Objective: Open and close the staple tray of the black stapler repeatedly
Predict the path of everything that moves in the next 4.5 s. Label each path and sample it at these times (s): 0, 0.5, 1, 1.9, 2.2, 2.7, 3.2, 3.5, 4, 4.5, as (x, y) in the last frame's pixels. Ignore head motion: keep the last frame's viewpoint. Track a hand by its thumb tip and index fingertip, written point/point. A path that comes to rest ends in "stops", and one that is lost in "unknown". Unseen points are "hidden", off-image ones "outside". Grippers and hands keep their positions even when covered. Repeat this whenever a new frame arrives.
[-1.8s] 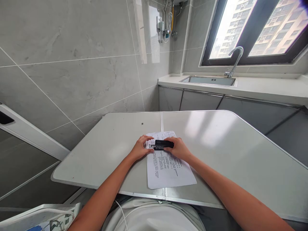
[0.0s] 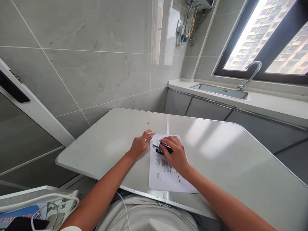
black stapler: (164, 149) (167, 150) (167, 150) (167, 150) (171, 149) (173, 148) (172, 148) (172, 149) (182, 147) (178, 154)
small strip of staples: (148, 123) (148, 123) (148, 123) hidden hidden (155, 142) (155, 143) (155, 143) hidden hidden
small strip of staples: (148, 137) (152, 138) (173, 132) (189, 130) stops
left hand: (152, 138)/(153, 132) (151, 140)/(152, 140) (146, 133)/(145, 134) (143, 132)/(146, 133) (146, 131)/(148, 131) (155, 142)/(157, 142) (157, 145)/(158, 145) (157, 146)/(159, 145) (156, 145)/(159, 145) (161, 155)/(158, 150)
right hand: (163, 144)/(159, 142) (154, 140)/(152, 139) (173, 134)/(173, 133) (190, 132)/(188, 129) (170, 148)/(169, 141) (166, 151)/(169, 151) (166, 151)/(170, 152) (166, 151)/(170, 152) (171, 148)/(173, 149) (169, 157)/(168, 154)

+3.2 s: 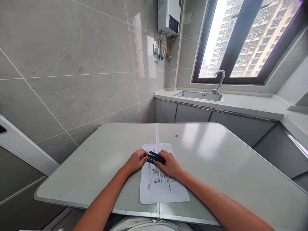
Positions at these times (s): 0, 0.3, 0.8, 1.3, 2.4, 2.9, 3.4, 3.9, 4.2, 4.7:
black stapler: (156, 158) (156, 159) (161, 156) (159, 164) (180, 156) (174, 154) (172, 155) (170, 156) (169, 155) (182, 142)
left hand: (147, 157)/(149, 157) (148, 157)/(150, 157) (146, 157)/(149, 157) (152, 167)/(148, 162) (151, 161)/(152, 154) stops
right hand: (157, 161)/(161, 162) (156, 161)/(161, 162) (160, 157)/(162, 158) (158, 167)/(158, 165) (180, 160)/(180, 158) (174, 156)/(167, 150) (174, 156)/(165, 152) (174, 157)/(165, 154) (174, 159)/(166, 157) (185, 147)/(187, 147)

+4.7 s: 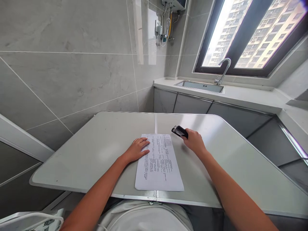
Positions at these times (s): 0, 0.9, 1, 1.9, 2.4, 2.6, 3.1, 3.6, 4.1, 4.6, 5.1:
black stapler: (180, 132) (178, 149) (179, 149) (179, 149) (175, 152) (172, 154) (169, 155) (149, 154) (133, 149) stops
printed paper sheets: (158, 161) (182, 164) (183, 164) (183, 164) (181, 166) (178, 170) (174, 171) (151, 172) (133, 166) stops
small strip of staples: (175, 126) (175, 126) (175, 126) (175, 126) (175, 126) (175, 126) (175, 126) (175, 126) (175, 126) (172, 127) (150, 123)
left hand: (149, 150)/(151, 144) (142, 140)/(139, 145) (138, 138)/(136, 147) (138, 142)/(135, 149) (137, 143)/(135, 150) (137, 143)/(134, 150) (137, 143)/(134, 149) (134, 137)/(131, 145) (130, 139)/(129, 138) stops
right hand: (183, 137)/(184, 137) (181, 153)/(179, 147) (191, 139)/(189, 137) (190, 136)/(189, 139) (178, 158)/(171, 149) (175, 160)/(167, 151) (171, 159)/(163, 151) (149, 160)/(146, 152) (132, 154)/(131, 147) (175, 128)/(172, 128) (153, 124)/(149, 123)

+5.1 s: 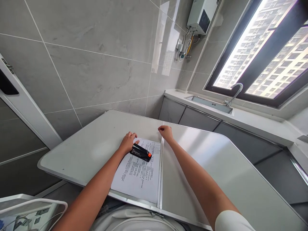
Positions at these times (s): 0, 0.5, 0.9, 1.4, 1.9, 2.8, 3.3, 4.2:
black stapler: (141, 153) (141, 153) (141, 153) (141, 153) (141, 153) (141, 153) (141, 153) (160, 156)
printed paper sheets: (139, 169) (139, 169) (139, 169) (139, 169) (139, 169) (139, 169) (138, 168) (166, 171)
small strip of staples: (159, 130) (150, 128) hidden hidden hidden hidden hidden hidden
right hand: (161, 131)/(157, 130) (152, 129)/(150, 127) (176, 145)/(175, 147) (179, 150)/(180, 154) (179, 150)/(180, 154) (159, 158)/(155, 157) (157, 161)/(153, 162) (180, 161)/(175, 162)

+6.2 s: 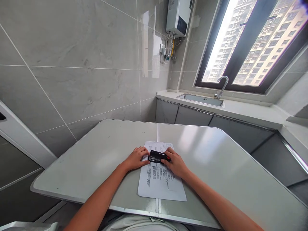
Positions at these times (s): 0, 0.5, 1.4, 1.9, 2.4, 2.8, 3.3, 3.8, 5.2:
black stapler: (159, 157) (160, 158) (157, 156) (153, 150) (159, 148) (160, 159) stops
small strip of staples: hidden hidden hidden hidden (139, 151) (142, 150) (146, 148) (146, 150) (180, 135)
left hand: (150, 162)/(151, 157) (150, 162)/(151, 158) (150, 162)/(150, 156) (140, 141)/(148, 144) (141, 145)/(144, 144) (141, 142)/(144, 141) (146, 148)/(148, 148) (146, 151)/(149, 150) (147, 137)/(148, 134)
right hand: (162, 159)/(163, 159) (170, 152)/(169, 160) (160, 161)/(157, 156) (158, 155)/(150, 153) (164, 151)/(158, 146) (162, 163)/(160, 156) (161, 155)/(160, 151) (148, 153)/(145, 154) (180, 150)/(179, 152)

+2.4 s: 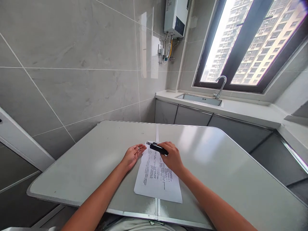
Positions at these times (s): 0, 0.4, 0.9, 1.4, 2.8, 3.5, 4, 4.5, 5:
black stapler: (158, 149) (160, 160) stops
small strip of staples: (138, 152) (141, 151) (145, 150) (144, 151) (179, 136) stops
small strip of staples: hidden hidden hidden hidden hidden hidden (138, 146) (143, 151) (148, 154)
left hand: (140, 146)/(143, 145) (140, 143)/(143, 142) (145, 149)/(147, 149) (145, 153)/(149, 152) (146, 138)/(147, 135) (133, 150)/(138, 151) (137, 148)/(141, 147) (144, 150)/(145, 152) (147, 156)/(149, 154)
right hand: (163, 152)/(157, 147) (162, 165)/(159, 157) (160, 156)/(159, 152) (147, 155)/(144, 156) (179, 151)/(178, 153) (178, 151)/(178, 153) (178, 152)/(178, 153) (178, 152)/(177, 154) (164, 158)/(163, 157)

